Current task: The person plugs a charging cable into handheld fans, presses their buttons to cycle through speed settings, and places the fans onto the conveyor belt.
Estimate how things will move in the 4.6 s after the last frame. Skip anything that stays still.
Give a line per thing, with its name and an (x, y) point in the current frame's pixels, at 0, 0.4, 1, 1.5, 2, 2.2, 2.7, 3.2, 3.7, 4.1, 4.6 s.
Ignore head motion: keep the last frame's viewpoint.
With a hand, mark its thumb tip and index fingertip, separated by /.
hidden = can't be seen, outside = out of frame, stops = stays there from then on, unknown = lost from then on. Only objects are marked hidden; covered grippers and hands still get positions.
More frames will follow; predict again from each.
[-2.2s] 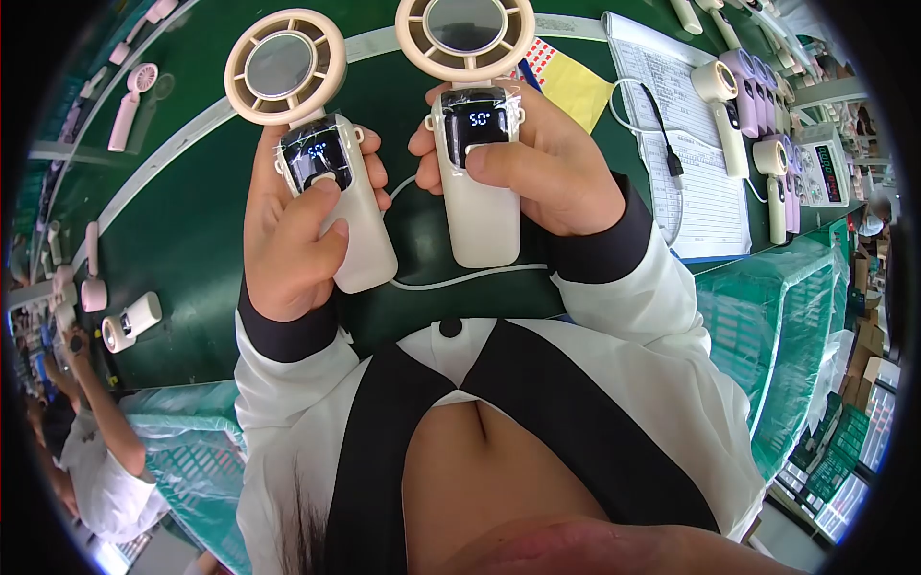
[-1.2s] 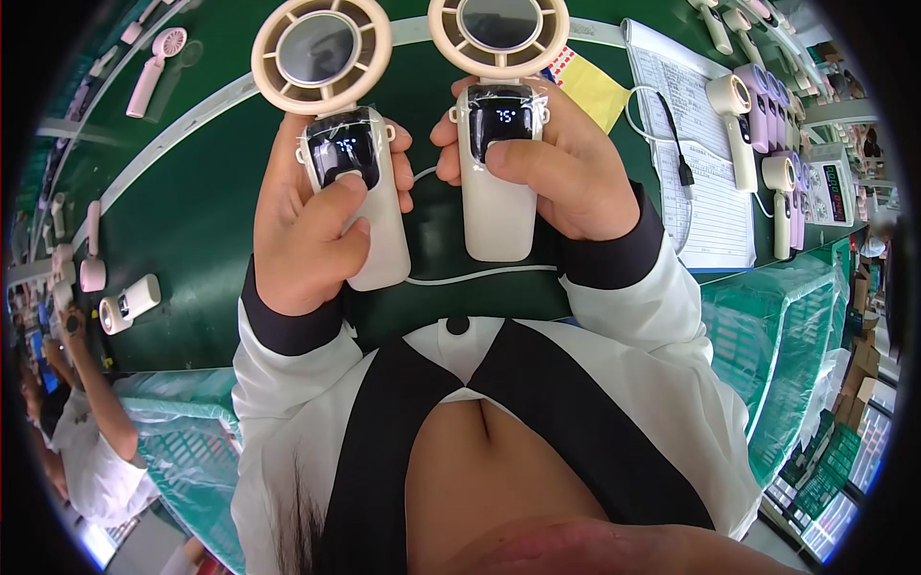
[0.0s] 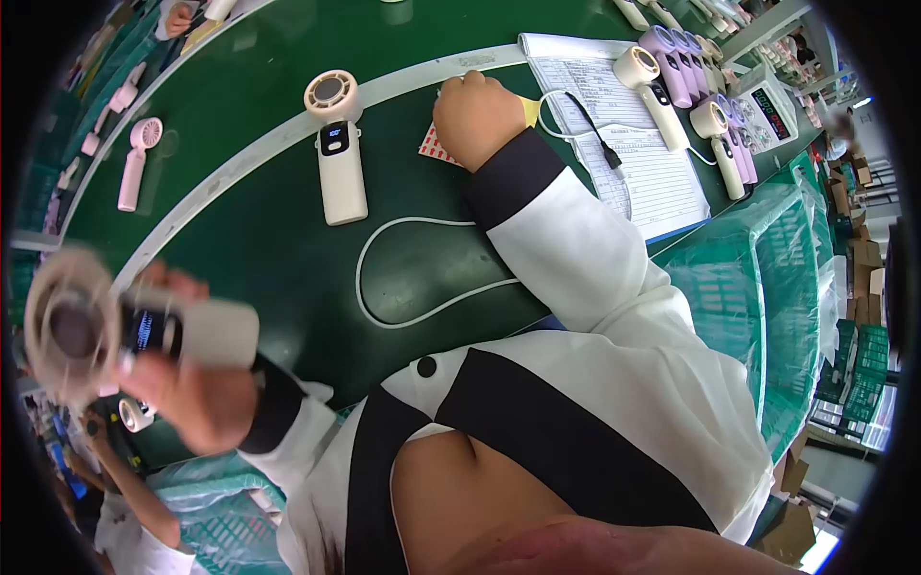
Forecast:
cream handheld fan: (144, 331) hidden outside (292, 364) (378, 226) (393, 236) (321, 249) (337, 260) (328, 247) (336, 241) (279, 72)
white charging cable: (360, 280) (360, 281) (390, 307) (373, 307) (451, 310) (459, 302) (423, 314) (425, 314) (418, 318) (417, 319) (358, 287)
left hand: (165, 351)/(108, 287) outside/(102, 515) outside (317, 382)/(279, 302) (386, 295)/(373, 256) (398, 298)/(378, 259) (354, 298)/(355, 244) (363, 301)/(353, 252) (362, 282)/(339, 234) (356, 280)/(348, 234) (293, 54)/(273, 58)
right hand: (433, 105)/(447, 103) (444, 97)/(450, 90) (442, 109)/(428, 118) (425, 152)/(382, 142) (430, 127)/(394, 135) (433, 116)/(392, 150) (402, 198)/(407, 210) (393, 260)/(423, 266) (378, 250)/(393, 260) (385, 253)/(397, 262) (387, 192)/(400, 194)

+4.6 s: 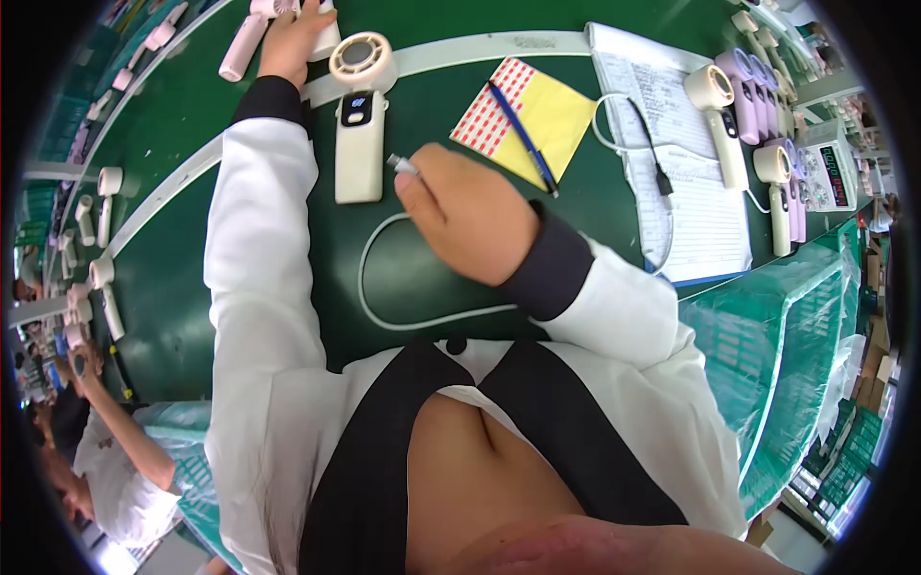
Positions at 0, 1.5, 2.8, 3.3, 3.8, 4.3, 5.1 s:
cream handheld fan: (319, 26) (499, 19) stops
cream handheld fan: (360, 115) (176, 290) (170, 523) (170, 533) (182, 465) (363, 310) (367, 253)
white charging cable: (361, 280) (372, 273) (380, 275) (378, 284) (380, 284) (438, 332) (431, 343)
left hand: (335, 10)/(315, 11) (271, 366)/(196, 229) (196, 562)/(99, 451) outside/(167, 508) (223, 532)/(277, 470) (358, 316)/(384, 236) (406, 295)/(402, 258)
right hand: (410, 180)/(425, 183) (430, 130)/(439, 138) (415, 166)/(433, 187) (408, 182)/(426, 202) (406, 191)/(413, 207) (420, 171)/(407, 190) (456, 121)/(453, 140)

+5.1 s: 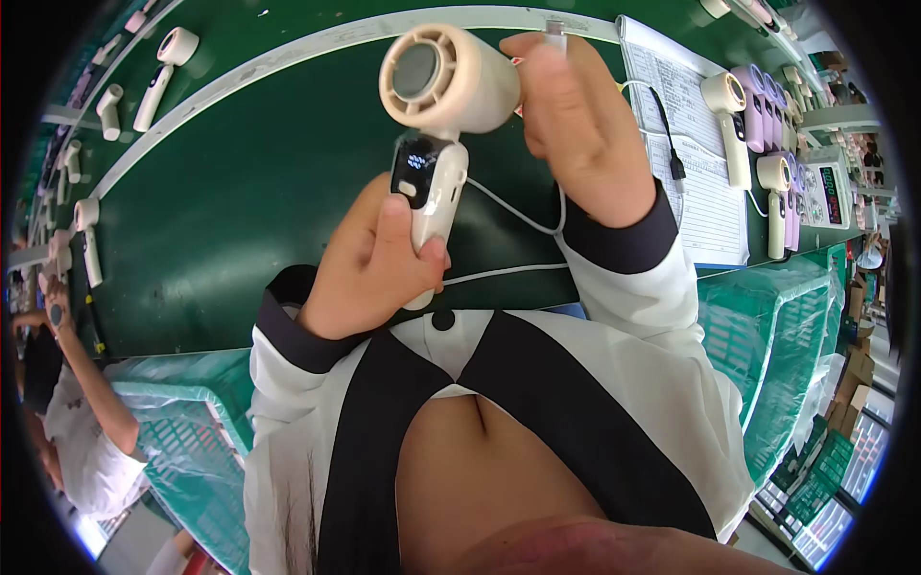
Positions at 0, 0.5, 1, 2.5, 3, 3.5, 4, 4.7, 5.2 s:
cream handheld fan: (429, 158) (401, 164) (361, 153) outside outside stops
white charging cable: (468, 276) (465, 279) (447, 275) (387, 227) (410, 247) (403, 241) (395, 236) (426, 225) (426, 225)
pink handheld fan: outside outside outside outside outside outside outside (421, 10) (463, 74)
cream handheld fan: (161, 78) (161, 78) (161, 78) (161, 78) (161, 78) (161, 78) outside outside (236, 40)
left hand: (435, 232)/(432, 196) (415, 220)/(410, 183) (400, 205)/(379, 173) outside outside (592, 5)/outside (335, 2)/outside (389, 87)/(369, 49) (285, 92)/(256, 26)
right hand: (536, 55)/(516, 79) (469, 197)/(497, 218) (422, 178)/(438, 192) (435, 159)/(451, 153) (444, 164)/(455, 152) (451, 159)/(464, 145) (432, 164)/(441, 157) (436, 108)/(431, 84) (468, 94)/(453, 85)

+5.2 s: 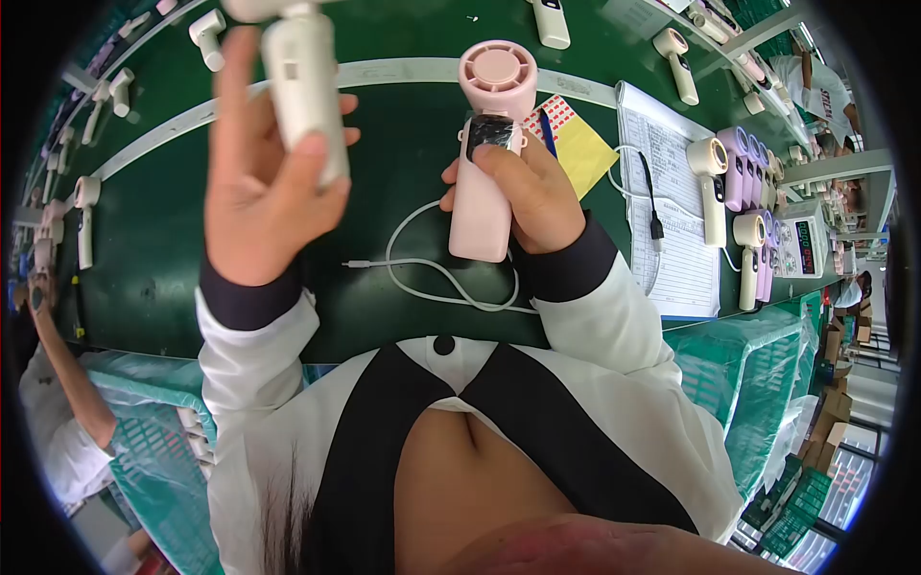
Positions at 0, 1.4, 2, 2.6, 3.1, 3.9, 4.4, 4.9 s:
pink handheld fan: (489, 147) hidden (475, 161) (488, 156) (489, 159) (491, 160) (492, 161) hidden
cream handheld fan: (299, 72) (291, 148) (294, 149) (331, 154) (352, 164) (356, 164) stops
left hand: (329, 131)/(310, 59) (320, 204)/(316, 99) (323, 206)/(317, 105) (330, 215)/(342, 115) (343, 226)/(360, 128) (349, 216)/(363, 131) (358, 224)/(368, 134) (350, 227)/(365, 133)

